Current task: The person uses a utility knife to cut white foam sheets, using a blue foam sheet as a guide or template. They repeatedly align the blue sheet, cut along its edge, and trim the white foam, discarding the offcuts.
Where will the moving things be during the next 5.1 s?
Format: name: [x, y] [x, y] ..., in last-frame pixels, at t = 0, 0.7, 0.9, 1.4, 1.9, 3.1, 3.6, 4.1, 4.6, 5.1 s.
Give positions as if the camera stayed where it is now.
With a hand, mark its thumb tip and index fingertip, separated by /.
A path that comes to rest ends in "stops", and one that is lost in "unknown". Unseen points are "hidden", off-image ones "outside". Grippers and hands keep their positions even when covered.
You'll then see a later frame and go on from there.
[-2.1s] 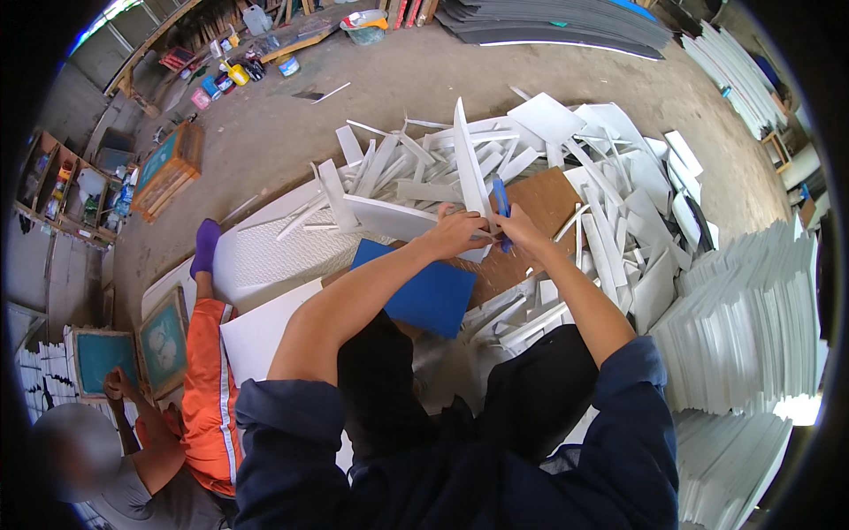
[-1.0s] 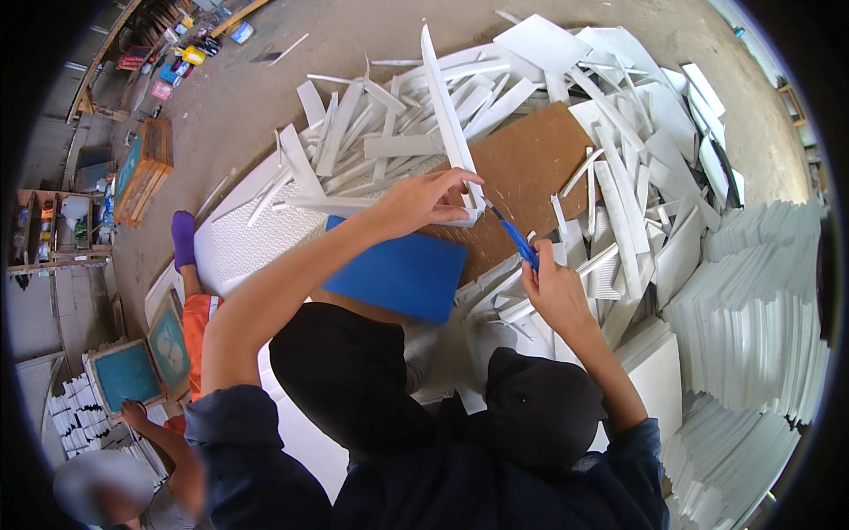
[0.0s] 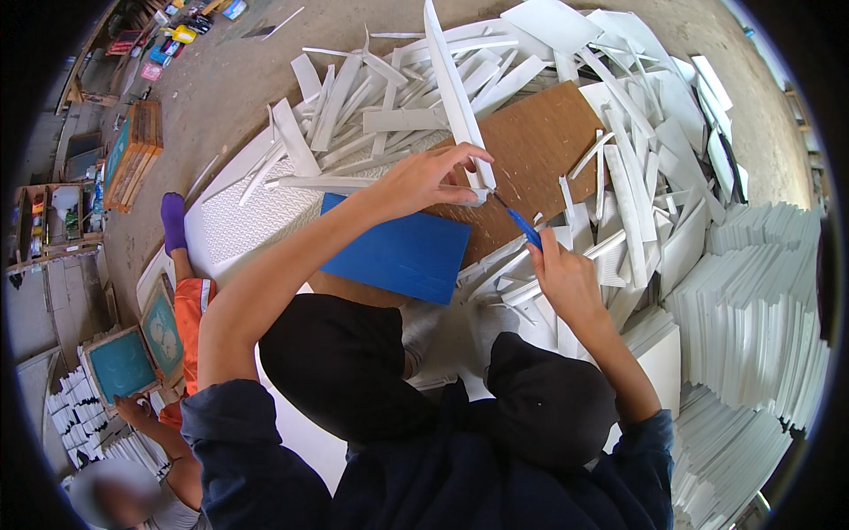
blue utility knife: [524, 227] [514, 218] [514, 220] [503, 218] [495, 214] [492, 219] [495, 223] [537, 146] [646, 195] [651, 108]
white foam sheet: [356, 184] [357, 185] [360, 186] [364, 190] [362, 190] [362, 190] [360, 189] [365, 182] [460, 141] [465, 124]
white ribbed foam sheet: [455, 95] [460, 97] [462, 97] [471, 100] [469, 97] [474, 97] [473, 95] [475, 96] [601, 123] [619, 163]
left hand: [477, 202]/[487, 162] [475, 203]/[488, 161] [474, 204]/[488, 161] [471, 209]/[490, 161] [467, 212]/[490, 158] [470, 220]/[493, 158] [468, 218]/[497, 158] [466, 193]/[475, 144] [444, 140]/[433, 109] [421, 96]/[398, 68]
right hand: [532, 249]/[547, 249] [521, 240]/[538, 239] [519, 241]/[536, 241] [512, 239]/[524, 241] [516, 238]/[519, 234] [497, 237]/[510, 235] [502, 240]/[510, 240] [505, 162]/[530, 163] [631, 177]/[635, 181] [629, 128]/[630, 121]

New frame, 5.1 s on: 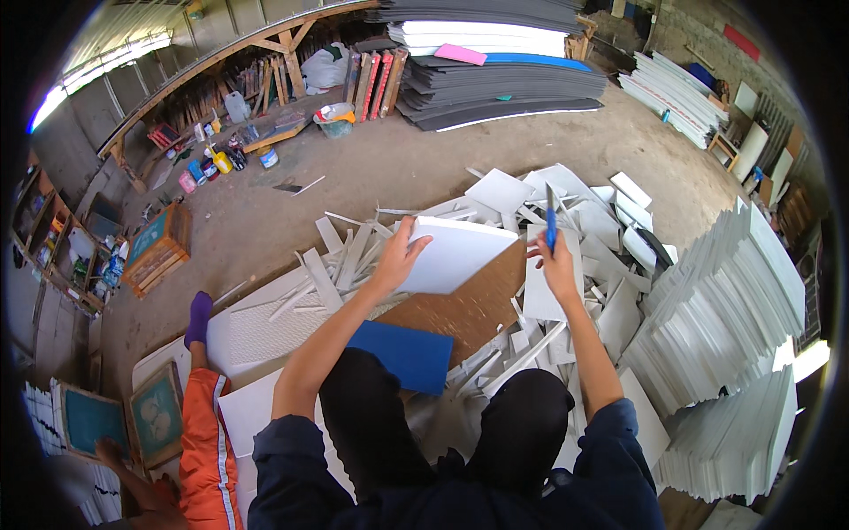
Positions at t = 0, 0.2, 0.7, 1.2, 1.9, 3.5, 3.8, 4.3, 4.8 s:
blue utility knife: [550, 225] [527, 220] [563, 233] [556, 298] [465, 352] [528, 311] [522, 313] stops
blue foam sheet: [399, 355] [399, 355] [399, 355] [399, 355] [389, 349] [454, 322] stops
white foam sheet: [451, 254] [450, 273] [467, 260] [470, 294] [470, 294] [470, 294] [449, 282] stops
left hand: [431, 238]/[419, 224] [439, 238]/[431, 222] [384, 231]/[375, 222] [404, 312]/[394, 292] [334, 331]/[326, 322] [402, 327]/[398, 312] stops
right hand: [540, 241]/[541, 237] [506, 236]/[518, 225] [540, 236]/[553, 229] [542, 299]/[545, 300] [452, 354]/[455, 355] [516, 318]/[522, 319] [513, 318]/[519, 322] stops

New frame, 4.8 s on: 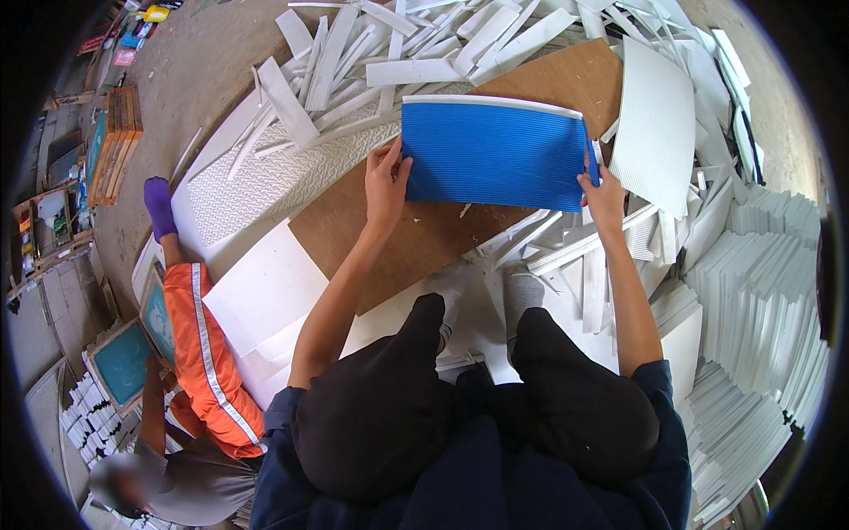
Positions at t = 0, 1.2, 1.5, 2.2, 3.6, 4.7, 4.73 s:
blue utility knife: [592, 163] [593, 196] [606, 191] [596, 183] [582, 172] [564, 173] [564, 173]
blue foam sheet: [492, 156] [484, 154] [496, 153] [495, 151] [508, 147] stops
white foam sheet: [494, 101] [499, 99] [501, 100] [495, 97] [561, 130] stops
left hand: [410, 162]/[401, 137] [541, 214]/[566, 159] [448, 145]/[414, 107] [420, 176]/[394, 143] [466, 201]/[457, 160] [485, 239]/[457, 164] [486, 239]/[458, 164]
right hand: [579, 176]/[587, 169] [579, 198]/[590, 184] [590, 191]/[603, 176] [582, 185]/[594, 174] [567, 177]/[569, 171] [553, 183]/[559, 172] [553, 182]/[559, 171]

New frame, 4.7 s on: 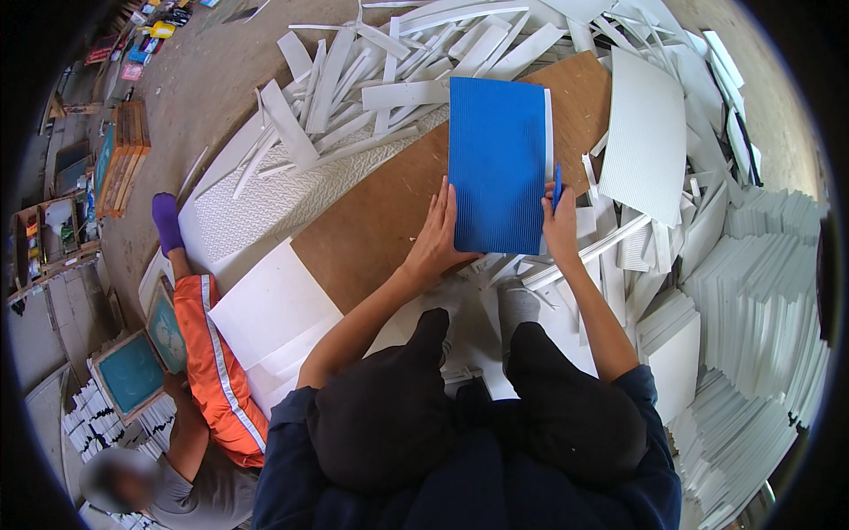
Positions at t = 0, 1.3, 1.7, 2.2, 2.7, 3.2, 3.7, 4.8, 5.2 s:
blue utility knife: [557, 188] [619, 170] [676, 247] [577, 148] [541, 166] [555, 123] [572, 159] [549, 133] [539, 109]
blue foam sheet: [497, 166] [505, 174] [490, 285] [490, 285] [490, 285] [490, 285] [494, 165] stops
white foam sheet: [549, 146] [563, 180] [540, 493] [540, 493] [540, 493] [540, 493] [553, 173] [550, 179] [551, 184]
left hand: [481, 256]/[451, 184] [525, 92]/[510, 65] [694, 246]/[680, 153] [549, 164]/[554, 139] [503, 134]/[507, 108] [511, 83]/[495, 58] [464, 147]/[434, 112] [525, 135]/[525, 98] [523, 133]/[525, 98]
right hand: [546, 198]/[552, 187] [604, 185]/[597, 173] [609, 310]/[559, 260] [584, 202]/[538, 233] [539, 212]/[503, 187] [549, 156]/[536, 133] [559, 168]/[568, 164] [540, 142]/[551, 148] [537, 122]/[547, 124]

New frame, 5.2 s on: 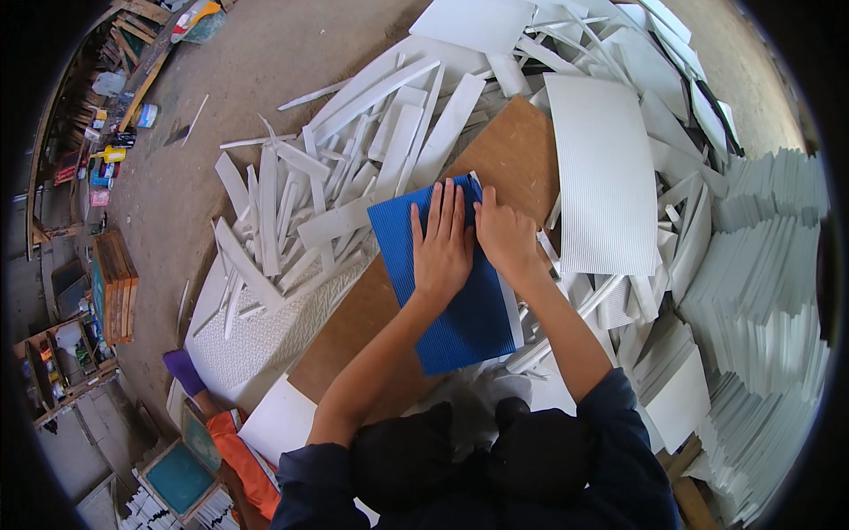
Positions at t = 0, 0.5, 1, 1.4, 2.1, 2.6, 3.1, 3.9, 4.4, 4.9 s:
blue utility knife: [478, 192] [510, 305] [486, 201] [474, 183] [508, 226] [474, 183] [514, 299] [498, 267] [490, 195] [471, 178]
white foam sheet: [505, 288] [494, 250] [508, 280] [505, 274] [501, 264] [506, 279] [499, 260] [493, 239] [507, 270] [505, 274]
right hand: [479, 210]/[491, 207] [511, 320]/[519, 307] [489, 210]/[498, 204] [474, 196]/[485, 196] [509, 237]/[517, 230] [474, 199]/[484, 197] [518, 305]/[525, 294] [498, 274]/[503, 269] [492, 207]/[502, 205] [475, 192]/[480, 191]

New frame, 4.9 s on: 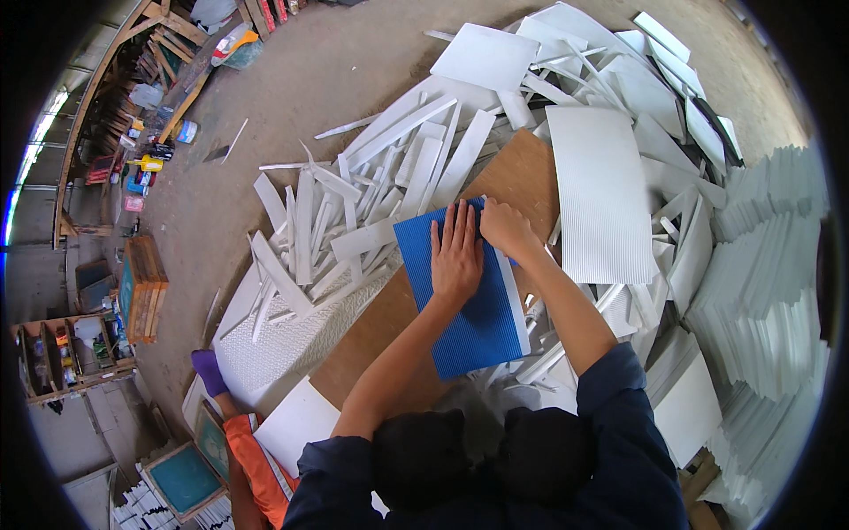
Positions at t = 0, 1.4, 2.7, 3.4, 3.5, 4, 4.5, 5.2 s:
blue utility knife: [483, 203] [519, 321] [508, 287] [505, 261] [502, 256] [514, 309] [501, 261] [498, 259]
blue foam sheet: [459, 289] [457, 289] [445, 240] stops
white foam sheet: [509, 282] [505, 272] [491, 222] [487, 211] [488, 210] [492, 231] [488, 214] [485, 214]
left hand: [478, 241]/[470, 208] [476, 240]/[467, 209] [490, 316]/[490, 275] stops
right hand: [486, 215]/[491, 214] [520, 329]/[524, 324] [508, 299]/[516, 291] [507, 272]/[516, 268] [503, 267]/[512, 264] [513, 316]/[520, 310] [505, 273]/[514, 273] [501, 267]/[508, 266]

